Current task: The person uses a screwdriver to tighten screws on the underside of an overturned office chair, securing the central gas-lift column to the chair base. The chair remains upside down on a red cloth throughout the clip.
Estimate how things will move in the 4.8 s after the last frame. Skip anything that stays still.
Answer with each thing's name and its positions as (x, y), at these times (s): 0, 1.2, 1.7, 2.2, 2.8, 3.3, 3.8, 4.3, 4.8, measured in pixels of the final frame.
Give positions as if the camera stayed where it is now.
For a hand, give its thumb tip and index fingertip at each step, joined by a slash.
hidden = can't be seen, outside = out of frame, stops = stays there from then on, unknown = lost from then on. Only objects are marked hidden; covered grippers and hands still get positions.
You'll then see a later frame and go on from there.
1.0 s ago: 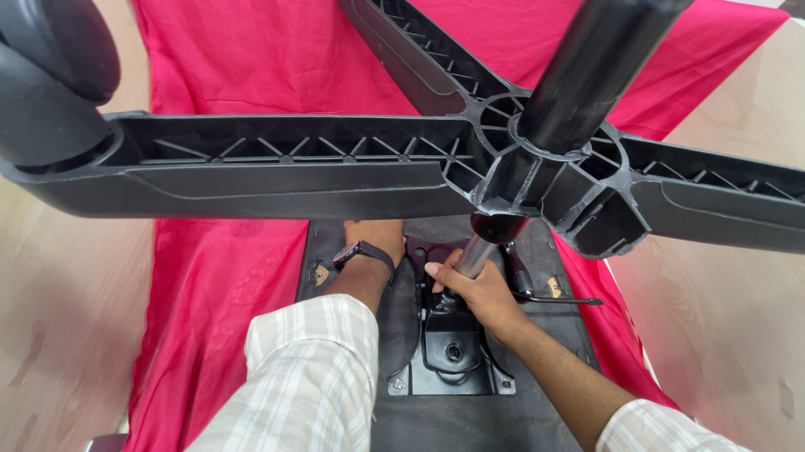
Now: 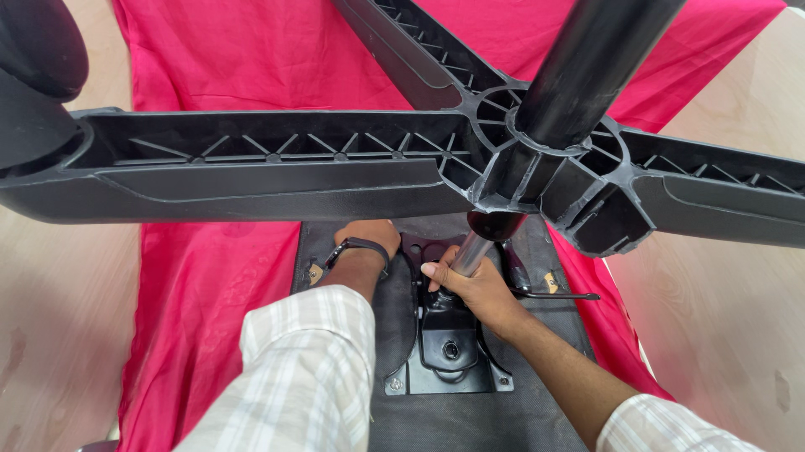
left hand: (389, 224)/(381, 232) (397, 227)/(393, 204) (395, 234)/(389, 226) (393, 231)/(385, 228) (397, 215)/(384, 214) (403, 235)/(388, 232) (393, 231)/(394, 224) (399, 230)/(383, 230) (398, 233)/(390, 230)

